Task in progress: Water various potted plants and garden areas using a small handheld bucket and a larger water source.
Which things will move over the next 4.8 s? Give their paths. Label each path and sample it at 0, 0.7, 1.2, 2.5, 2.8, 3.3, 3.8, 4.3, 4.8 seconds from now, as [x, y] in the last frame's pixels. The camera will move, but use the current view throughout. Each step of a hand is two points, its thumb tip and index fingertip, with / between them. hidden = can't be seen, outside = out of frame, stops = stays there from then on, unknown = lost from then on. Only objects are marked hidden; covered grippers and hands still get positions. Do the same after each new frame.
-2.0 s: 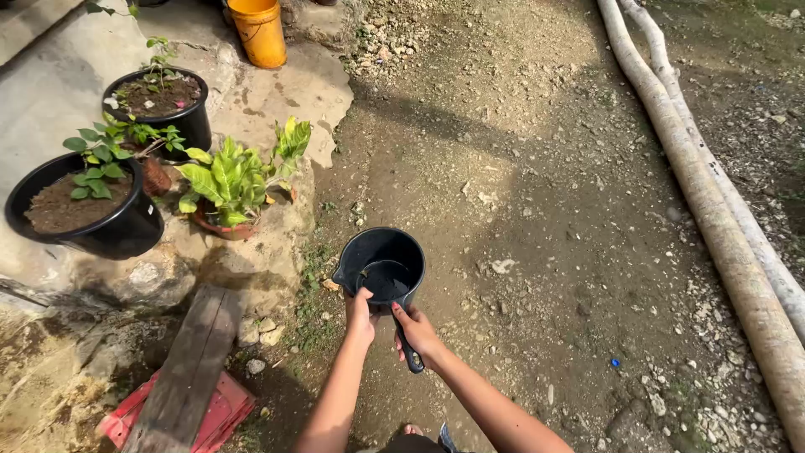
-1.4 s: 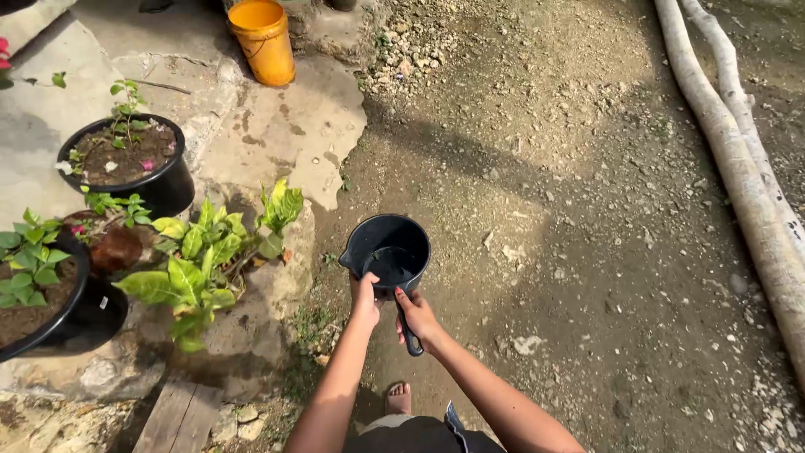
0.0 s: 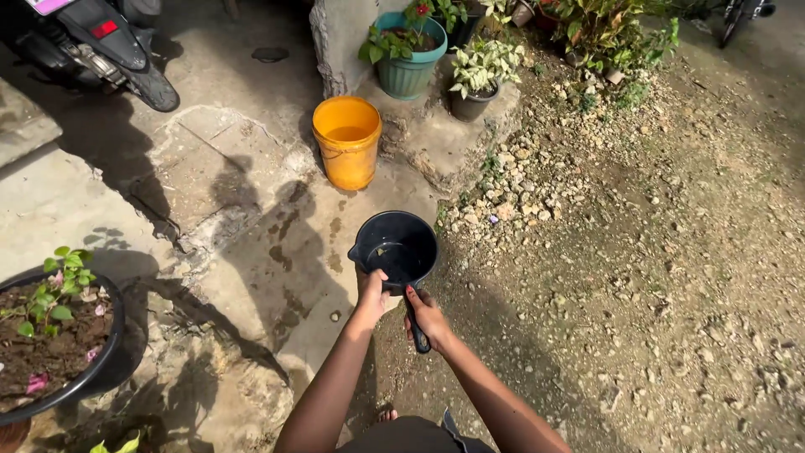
black plastic water dipper: [395, 250] [389, 130] [358, 84] [343, 135] [342, 140] [333, 129] [342, 63] [362, 10] outside
left hand: [385, 273]/[384, 267] [388, 154]/[368, 152] [355, 100]/[333, 106] [336, 139]/[320, 125] [343, 142]/[326, 127] [339, 124]/[321, 116] [333, 63]/[310, 51] [349, 31]/[330, 16] [382, 14]/outside
right hand: [410, 287]/[405, 298] [414, 145]/[411, 157] [378, 97]/[375, 104] [355, 146]/[355, 142] [347, 148]/[351, 146] [351, 141]/[353, 143] [360, 84]/[363, 84] [377, 26]/[380, 28] [413, 5]/[416, 7]

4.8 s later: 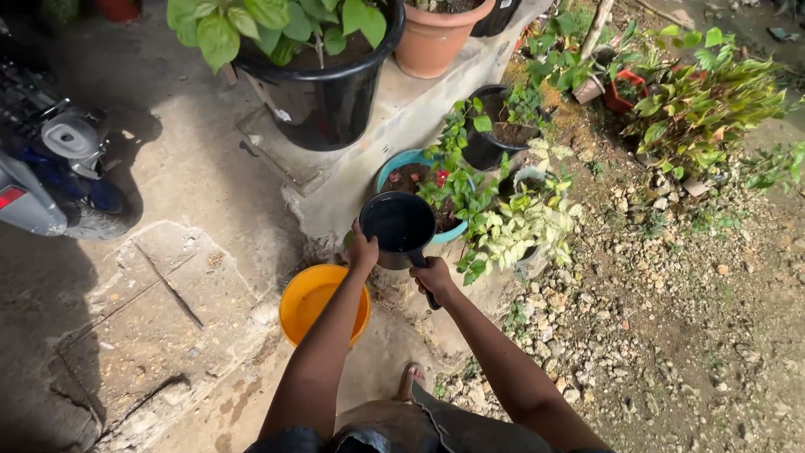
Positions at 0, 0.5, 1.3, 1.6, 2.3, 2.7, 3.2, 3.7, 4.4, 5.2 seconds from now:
black plastic water dipper: [398, 228] [441, 198] [452, 183] [450, 178] [475, 70] [460, 13] outside [443, 11] [502, 3] [508, 11]
left hand: [374, 234]/[353, 212] [404, 197]/[383, 186] [405, 178]/[391, 165] [406, 172]/[394, 156] [388, 144]/[374, 130] [379, 117]/[360, 103] [373, 102]/[347, 94] [385, 103]/[361, 92] [397, 114]/[379, 106] [402, 120]/[385, 113]
right hand: [410, 268]/[415, 269] [452, 215]/[451, 220] [452, 186]/[455, 187] [448, 181]/[450, 183] [488, 91]/[489, 96] [459, 18]/[461, 23] [427, 10]/[435, 8] [442, 6]/[443, 10] outside/[484, 1] [493, 4]/[495, 9]

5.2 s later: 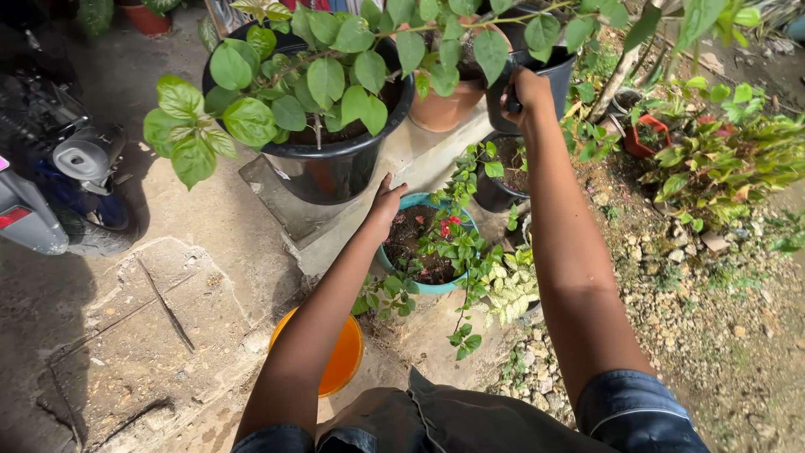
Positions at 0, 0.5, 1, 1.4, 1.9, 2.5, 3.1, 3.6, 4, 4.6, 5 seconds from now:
black plastic water dipper: [528, 86] [500, 186] [474, 253] [469, 286] [480, 337] [583, 380] [592, 337] [607, 278] [617, 257] [586, 241] [587, 239]
left hand: [406, 186]/[389, 174] [466, 189]/[450, 194] [460, 265]/[464, 270] [450, 304]/[436, 275] [462, 356]/[444, 315] [573, 397]/[544, 363] [579, 350]/[557, 332] [571, 289]/[546, 279] [560, 285]/[536, 275] stops
right hand: [512, 76]/[513, 81] [489, 203]/[490, 208] [460, 298]/[464, 304] [467, 338]/[456, 340] [470, 386]/[462, 382] [590, 428]/[582, 428] [599, 380]/[595, 378] [609, 313]/[605, 313] [615, 283]/[613, 281] [592, 267]/[589, 265] [594, 265]/[589, 262]

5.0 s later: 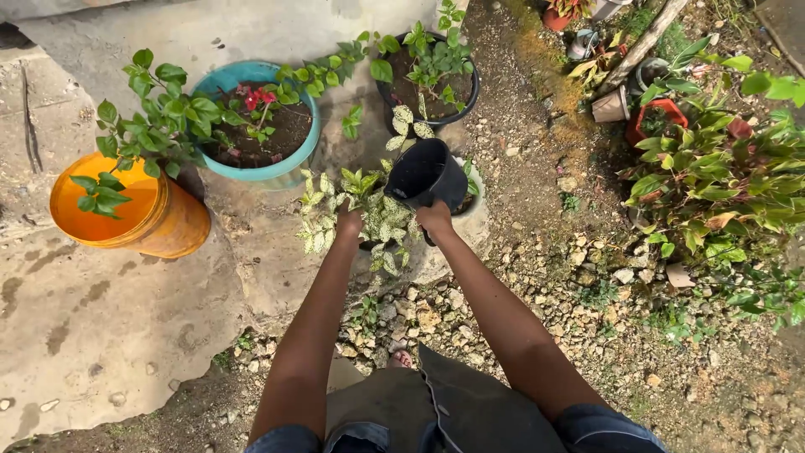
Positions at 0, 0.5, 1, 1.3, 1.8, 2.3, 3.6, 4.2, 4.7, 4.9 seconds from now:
black plastic water dipper: [426, 176] [407, 151] [416, 136] [470, 139] [525, 147] [535, 143] [493, 86] [511, 18] [505, 26] [482, 51]
left hand: [361, 215]/[346, 199] [361, 171]/[350, 160] [373, 167]/[368, 151] [410, 163]/[405, 148] [453, 165]/[444, 153] [445, 162]/[435, 151] [411, 151]/[397, 136] [398, 140]/[385, 125] [393, 140]/[378, 129] [391, 138]/[376, 129]
right hand: [420, 210]/[422, 208] [402, 181]/[405, 183] [408, 173]/[405, 175] [454, 173]/[453, 174] [507, 173]/[507, 181] [510, 162]/[509, 175] [466, 117]/[466, 120] [476, 64]/[478, 68] [477, 55]/[478, 62] [464, 67]/[462, 74]

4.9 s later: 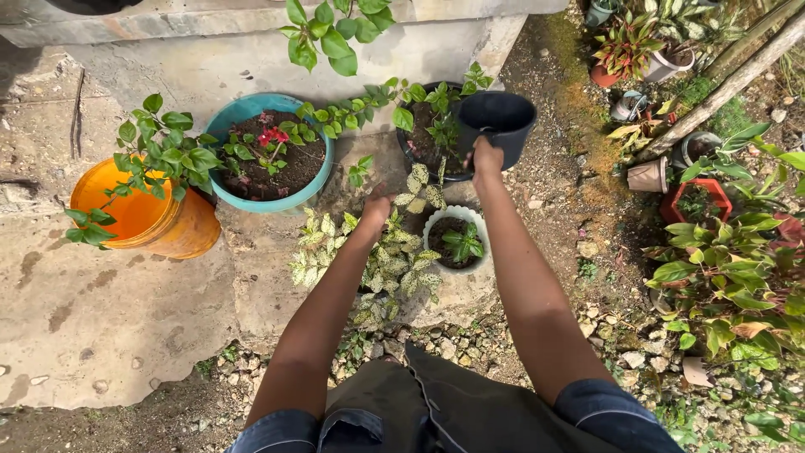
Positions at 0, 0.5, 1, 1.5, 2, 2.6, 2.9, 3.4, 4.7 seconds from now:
black plastic water dipper: [496, 127] [375, 186] [289, 234] [194, 276] [82, 307] outside outside outside [151, 201]
left hand: [395, 196]/[384, 182] [344, 207]/[326, 213] [289, 237]/[272, 242] [210, 288]/[185, 278] [104, 325]/[70, 317] [1, 351]/outside [3, 316]/outside outside [85, 175]/[80, 150]
right hand: [477, 138]/[474, 145] [378, 220]/[383, 224] [303, 271]/[310, 276] [209, 311]/[220, 323] [109, 347]/[126, 359] [17, 355]/[30, 369] [20, 325]/[23, 335] outside [150, 215]/[145, 224]

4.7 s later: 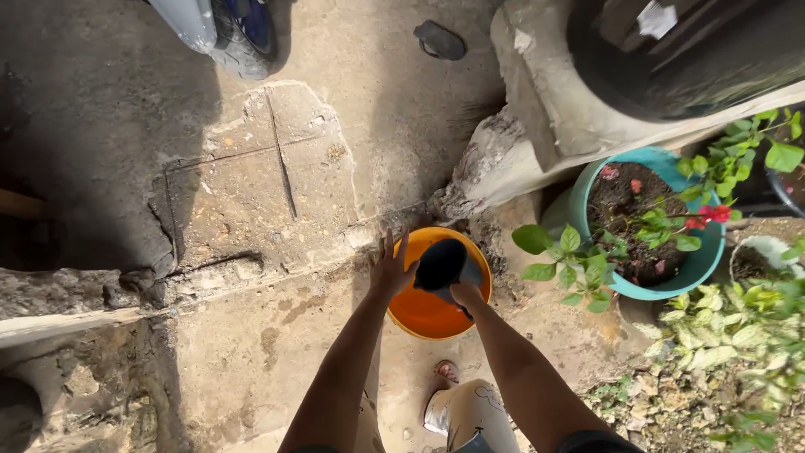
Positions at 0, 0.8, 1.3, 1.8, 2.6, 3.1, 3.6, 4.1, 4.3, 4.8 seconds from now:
black plastic water dipper: [448, 268] [445, 274] [438, 272] [443, 273] [373, 216] [190, 178] outside outside outside outside
left hand: [418, 260]/[404, 229] [423, 269]/[418, 243] [419, 272]/[417, 247] [416, 277]/[418, 252] [346, 239]/[301, 204] [191, 219]/[200, 204] [18, 133]/[1, 115] outside outside outside
right hand: [450, 285]/[453, 298] [439, 293]/[443, 304] [432, 291]/[434, 302] [435, 305]/[438, 308] [366, 291]/[373, 297] [208, 281]/[217, 281] [9, 185]/[27, 182] outside outside outside

